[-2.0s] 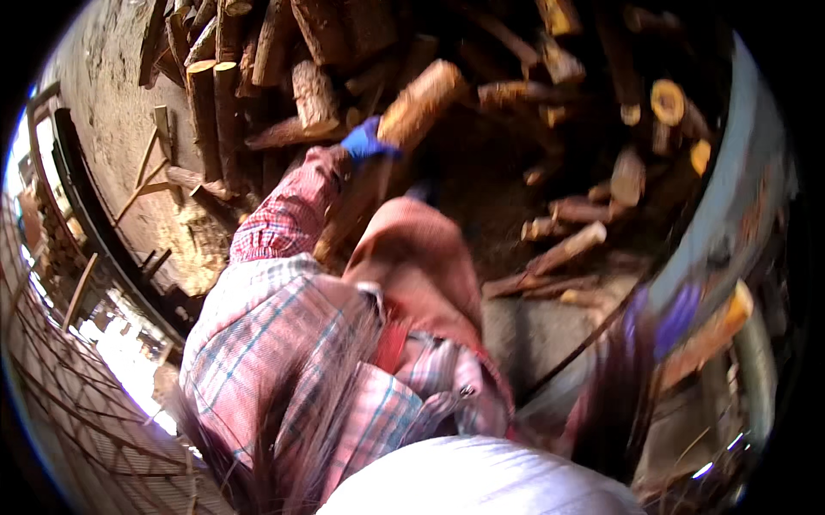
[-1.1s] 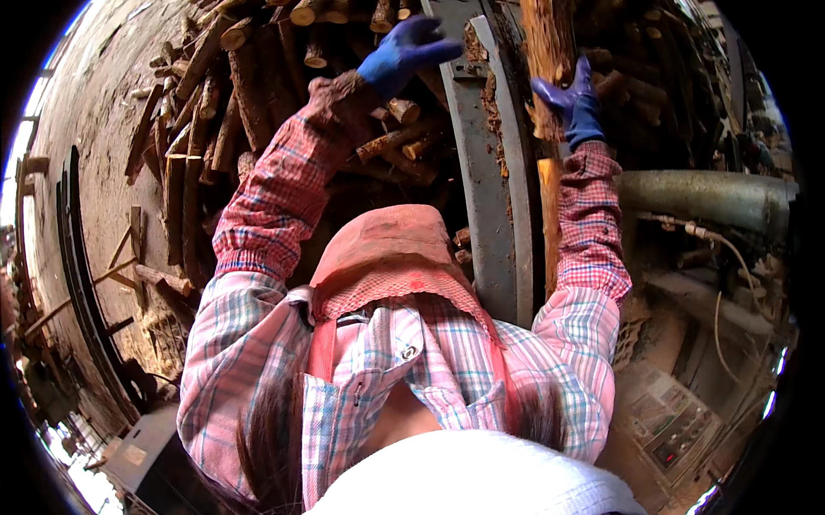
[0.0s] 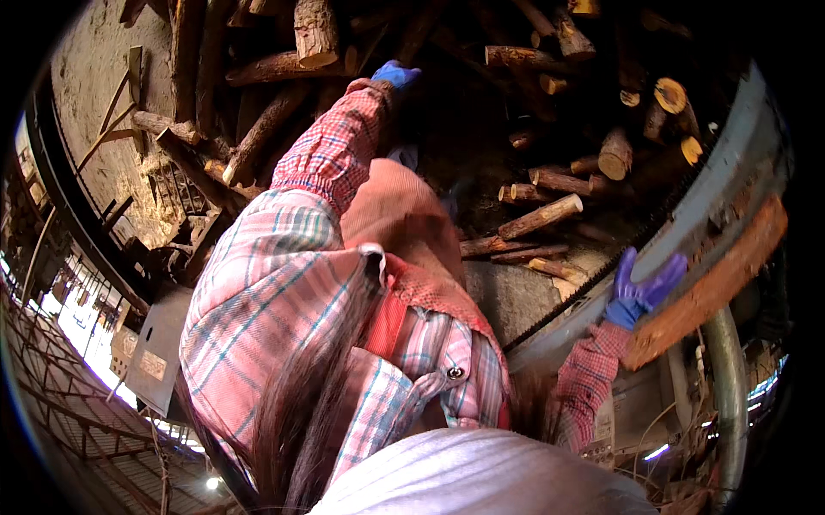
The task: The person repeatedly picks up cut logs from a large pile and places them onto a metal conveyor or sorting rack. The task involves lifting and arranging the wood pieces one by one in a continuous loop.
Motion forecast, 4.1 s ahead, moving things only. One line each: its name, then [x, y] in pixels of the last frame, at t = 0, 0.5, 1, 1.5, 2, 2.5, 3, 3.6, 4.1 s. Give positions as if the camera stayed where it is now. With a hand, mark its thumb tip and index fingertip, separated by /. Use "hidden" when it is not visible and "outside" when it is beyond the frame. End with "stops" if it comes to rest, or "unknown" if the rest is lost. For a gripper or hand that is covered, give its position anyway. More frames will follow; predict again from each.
slender brown log: [419, 32] [402, 43] [385, 55] [390, 84] [688, 219] [754, 224] [748, 263] stops
left hand: [421, 72]/[403, 70] outside [396, 47]/[395, 33] [332, 116]/[310, 94] [499, 218]/[504, 164] [493, 167]/[483, 133] [465, 97]/[444, 76] outside unknown
right hand: [637, 248]/[677, 250] [646, 284]/[680, 289] [637, 274]/[667, 280] [407, 109]/[386, 106] [667, 202]/[673, 168] [700, 228]/[730, 244] [726, 187]/[759, 198] [715, 117]/[731, 95] [719, 120]/[735, 104]

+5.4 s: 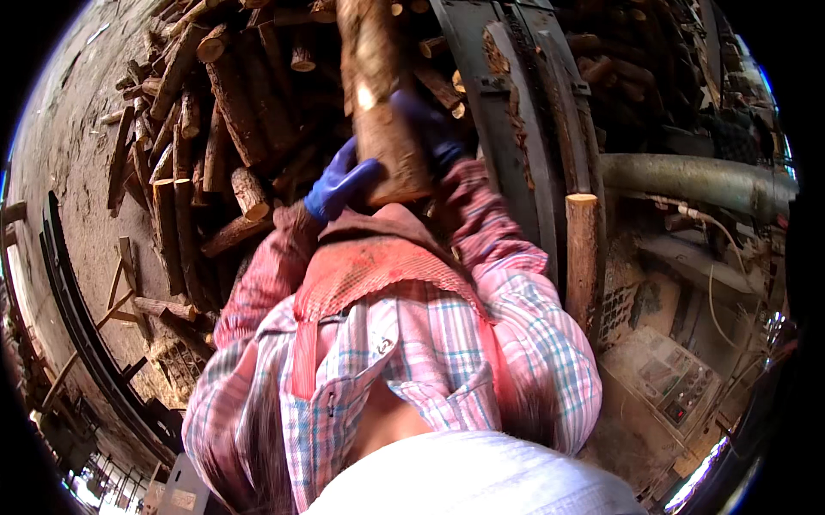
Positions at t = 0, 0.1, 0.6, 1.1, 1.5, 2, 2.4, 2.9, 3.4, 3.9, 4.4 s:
thick reddish log: [380, 97] [479, 82] [561, 102] [552, 93] [552, 93] [552, 93] [552, 93] [552, 93] [552, 93] hidden hidden
log with yellow patches: hidden hidden hidden hidden hidden outside [319, 14] [327, 173] [573, 95] [546, 70] [577, 258]
left hand: [371, 168]/[368, 140] [412, 151]/[407, 124] [381, 173]/[369, 160] [356, 173]/[356, 169] [364, 64]/[373, 55] outside [315, 21]/[324, 22] [315, 178]/[331, 182] [457, 139]/[424, 106] [365, 164]/[340, 153] [331, 53]/[311, 52]
right hand: [403, 109]/[384, 108] [502, 87]/[496, 65] [563, 170]/[594, 135] [429, 35]/[441, 5] [434, 36]/[440, 7] [436, 34]/[439, 11] [428, 30]/[438, 3] [322, 145]/[310, 163] [555, 99]/[572, 69] [514, 78]/[545, 51] [449, 25]/outside

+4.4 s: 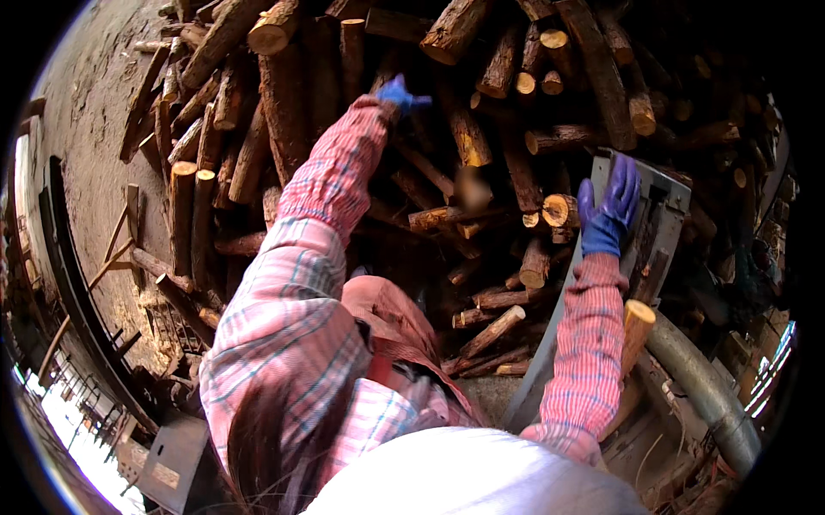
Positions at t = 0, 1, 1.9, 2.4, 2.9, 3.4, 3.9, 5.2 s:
thick scaly-barked log: [455, 28] [433, 81] [480, 356] [618, 341] [619, 368] stops
tan-barked log: hidden [473, 49] [473, 49] [473, 49] [473, 49] [467, 55] [445, 110] [590, 438]
left hand: [429, 104]/[404, 84] [424, 94]/[437, 101] [438, 385]/[447, 348] [468, 375]/[466, 338] [439, 293]/[430, 277] [466, 80]/[434, 67] [435, 115]/[438, 108] [625, 450]/[648, 410]
right hand: [589, 182]/[617, 156] [591, 180]/[622, 154] [507, 310]/[479, 276] [599, 342]/[648, 327] [567, 233]/[604, 209] [584, 214]/[603, 190] [582, 211]/[606, 189] [593, 421]/[652, 393]

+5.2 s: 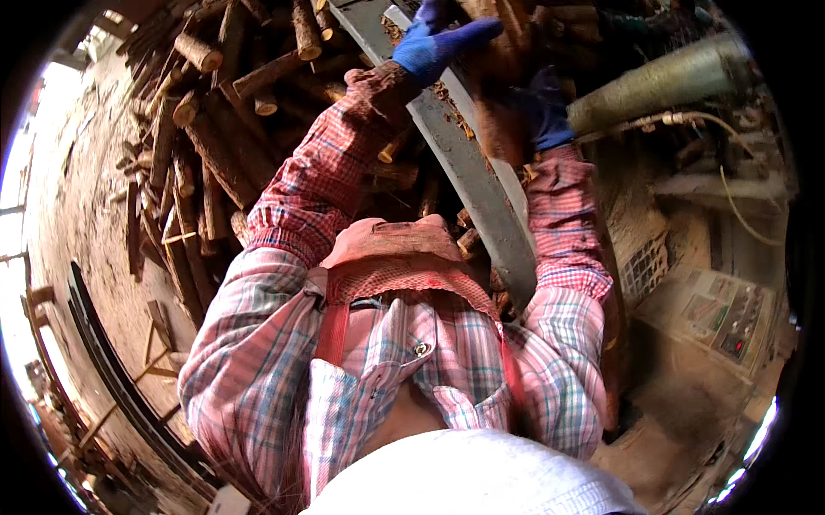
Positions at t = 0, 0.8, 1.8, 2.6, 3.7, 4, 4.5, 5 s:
tan-barked log: [496, 90] [413, 25] [413, 25] [413, 25] hidden hidden hidden hidden
brown furrowed log: [305, 33] [305, 33] [293, 39] [295, 126] [472, 37] stops
long slender brown log: [267, 73] [267, 73] [267, 73] [267, 73] [267, 73] [267, 73] [292, 76] [277, 158]
left hand: [483, 25]/[473, 7] [297, 171]/[295, 178] [301, 66]/[302, 70] [323, 177]/[324, 163] [339, 197]/[329, 193] [293, 146]/[277, 140] [287, 123]/[278, 113] [272, 175]/[296, 175]
right hand: [484, 83]/[521, 29] [350, 29]/[350, 2] [352, 30]/[349, 4] [304, 125]/[300, 137] [365, 46]/[364, 16] [355, 33]/[349, 9] [359, 32]/[352, 10] [305, 141]/[300, 156]

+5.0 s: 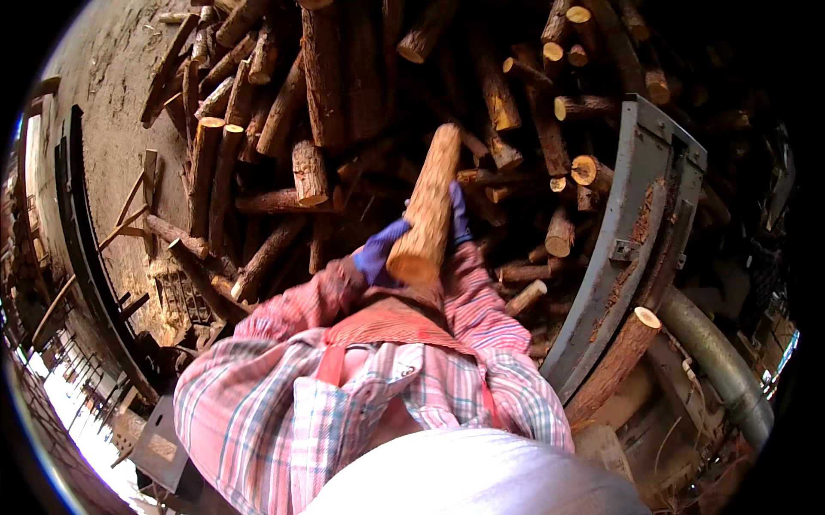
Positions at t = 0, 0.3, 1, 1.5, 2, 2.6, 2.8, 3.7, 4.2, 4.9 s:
long slender brown log: [428, 203] [449, 238] [677, 252] [674, 261] [674, 261] hidden hidden hidden hidden hidden
stout brown log: [427, 31] [427, 31] [427, 31] [427, 31] [427, 28] [436, 49] [425, 81] [662, 311] [658, 266] [596, 376]
left hand: [407, 214]/[428, 223] [423, 264]/[445, 260] [581, 276]/[604, 259] [370, 221]/[369, 219] [432, 69]/[407, 53] [448, 48]/[420, 37] [428, 90]/[434, 97] [547, 287]/[542, 247] [470, 246]/[468, 234] [485, 123]/[470, 118]
right hand: [458, 182]/[436, 181] [450, 219]/[433, 215] [642, 284]/[686, 271] [646, 214]/[680, 199] [618, 155]/[633, 127] [625, 165]/[640, 138] [609, 148]/[630, 122] [658, 275]/[691, 236] [641, 272]/[683, 257] [611, 227]/[625, 206]

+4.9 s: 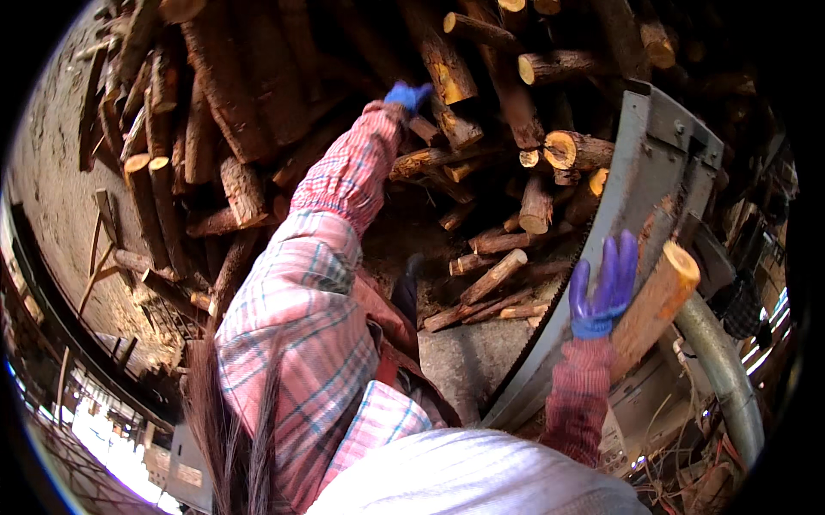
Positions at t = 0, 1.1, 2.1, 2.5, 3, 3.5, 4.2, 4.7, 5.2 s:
shaggy log with yellow scar: [443, 62] [352, 236] [659, 312] [642, 296] [625, 346] stops
pale-barked log: [458, 126] [458, 126] [458, 126] [458, 126] [458, 126] [458, 126] [443, 94] [458, 189] [517, 324]
left hand: [431, 96]/[413, 90] [326, 260]/[347, 252] [583, 379]/[602, 322] [314, 294]/[301, 286] [310, 233]/[309, 228] [324, 239]/[322, 241] [316, 286]/[318, 287] [347, 250]/[354, 247] [523, 269]/[532, 245]
right hand: [589, 260]/[611, 238] [377, 225]/[348, 223] [637, 332]/[688, 302] [621, 311]/[665, 302] [591, 221]/[625, 201] [486, 222]/[523, 187] [434, 114]/[454, 77] [464, 200]/[456, 192] [490, 373]/[527, 314]

